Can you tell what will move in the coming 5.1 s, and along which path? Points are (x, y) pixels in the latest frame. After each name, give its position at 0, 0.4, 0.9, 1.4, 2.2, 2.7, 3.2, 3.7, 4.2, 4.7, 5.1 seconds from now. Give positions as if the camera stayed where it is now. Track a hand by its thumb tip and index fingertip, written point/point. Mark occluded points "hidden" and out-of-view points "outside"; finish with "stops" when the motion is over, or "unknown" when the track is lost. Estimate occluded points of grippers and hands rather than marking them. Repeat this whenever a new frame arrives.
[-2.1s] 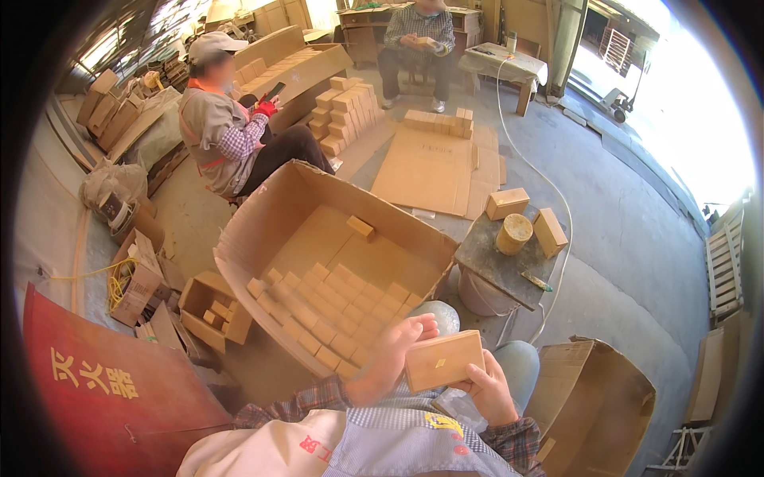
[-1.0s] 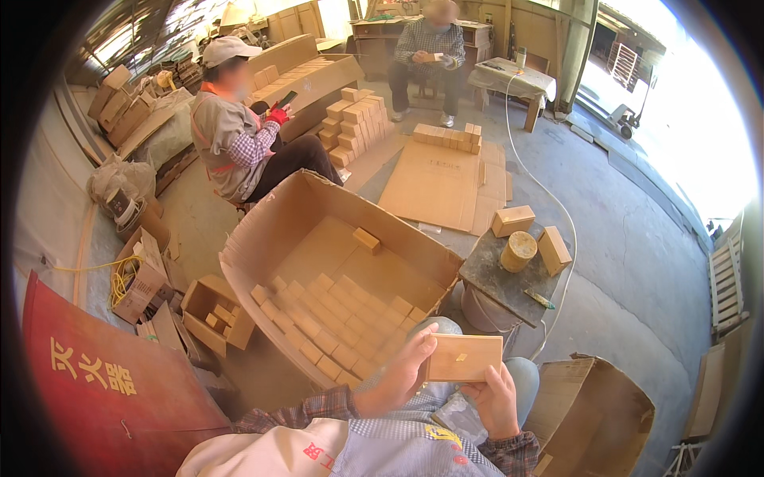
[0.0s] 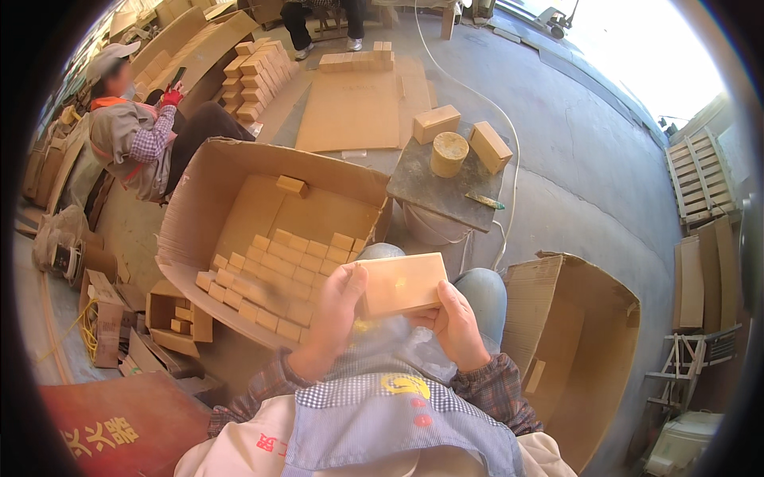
wooden box with a yellow putty spot: (402, 285) (425, 293) (427, 274) (426, 271) (436, 271) (475, 268) (571, 309) hidden hidden hidden hidden
left hand: (359, 268)/(374, 268) (395, 286)/(389, 282) (391, 276)/(410, 275) (397, 284)/(400, 267) (404, 283)/(420, 273) (451, 284)/(465, 279) (431, 261)/(433, 249) (324, 233)/(321, 227) (307, 225)/(299, 209) (305, 205)/(302, 195) (296, 201)/(287, 200)
right hand: (443, 282)/(418, 281) (471, 276)/(438, 273) (435, 302)/(433, 285) (450, 287)/(446, 265) (428, 300)/(440, 278) (461, 297)/(484, 276) (576, 317)/(571, 321) (540, 321)/(542, 332) (570, 327)/(572, 335) (630, 311)/(631, 318) (613, 274)/(616, 277)

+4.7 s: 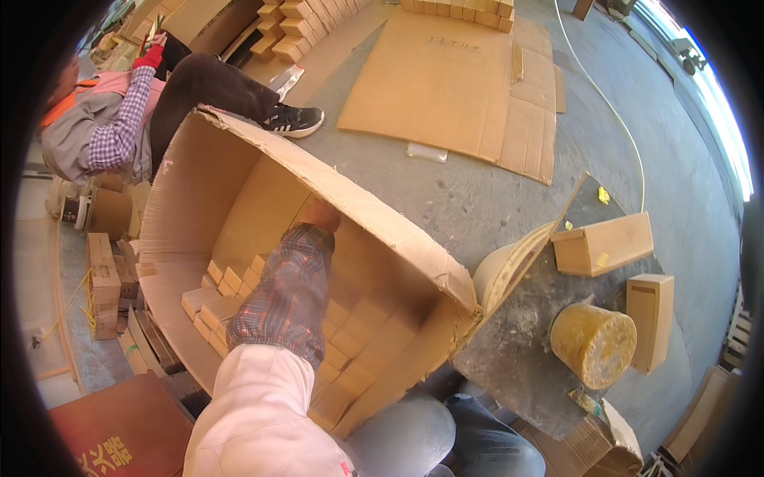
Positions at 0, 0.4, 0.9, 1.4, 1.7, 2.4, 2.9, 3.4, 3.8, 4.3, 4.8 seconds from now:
wooden box with a recessed lid: (313, 188) (308, 187) (310, 205) (277, 331) outside outside outside outside outside outside outside
left hand: (339, 207)/(339, 191) (328, 195)/(317, 190) (318, 217)/(317, 218) (267, 361)/(282, 322) outside outside outside outside outside outside/(371, 471) (368, 465)/(379, 456)
right hand: outside (634, 473)/(635, 472) (632, 456)/(637, 450) outside outside outside outside outside outside outside (514, 433)/(514, 431)

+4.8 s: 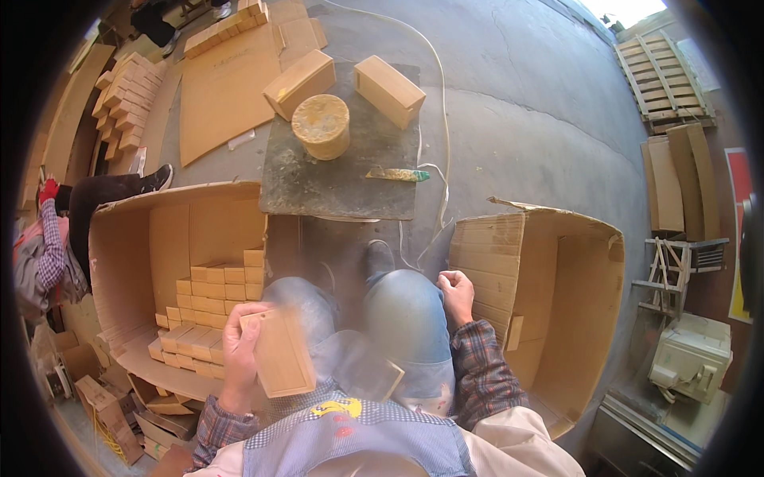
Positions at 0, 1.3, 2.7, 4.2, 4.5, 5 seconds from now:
wooden box with a recessed lid: (282, 352) (293, 372) (289, 396) (401, 374) stops
flat dark sanding block: (374, 373) (374, 373) (374, 373) (432, 386) (432, 392) (436, 396)
left hand: (255, 318)/(264, 311) (265, 337)/(279, 330) (251, 366)/(262, 356) (390, 341)/(391, 334) (393, 343)/(394, 337) (393, 347)/(395, 339)
right hand: (440, 277)/(441, 276) (435, 292)/(436, 289) (392, 393)/(406, 390) (421, 334)/(429, 344) (420, 338)/(428, 348) (417, 341)/(427, 351)

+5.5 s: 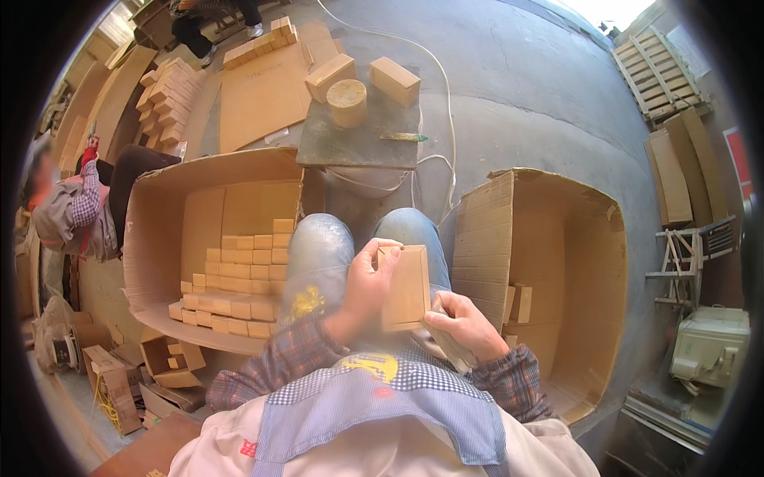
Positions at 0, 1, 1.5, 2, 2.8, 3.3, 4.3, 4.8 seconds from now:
wooden box with a recessed lid: (405, 287) (341, 243) (337, 245) (389, 249) (409, 252) (406, 250) (356, 247) (345, 253)
flat dark sanding block: (451, 342) (383, 297) stops
small piece of sandpaper: hidden hidden hidden (443, 306) (440, 261) (440, 307) hidden hidden
left hand: (396, 250)/(401, 250) (305, 203)/(313, 201) (304, 208)/(312, 206) (372, 206)/(380, 208) (400, 212)/(403, 216) (396, 208)/(400, 215) (330, 218)/(338, 197) (343, 235)/(342, 210)
right hand: (424, 314)/(432, 317) (397, 274)/(399, 259) (388, 326)/(394, 310) (443, 316)/(440, 307) (431, 263)/(442, 274) (429, 309)/(441, 315) (370, 288)/(357, 261) (393, 223)/(394, 211)

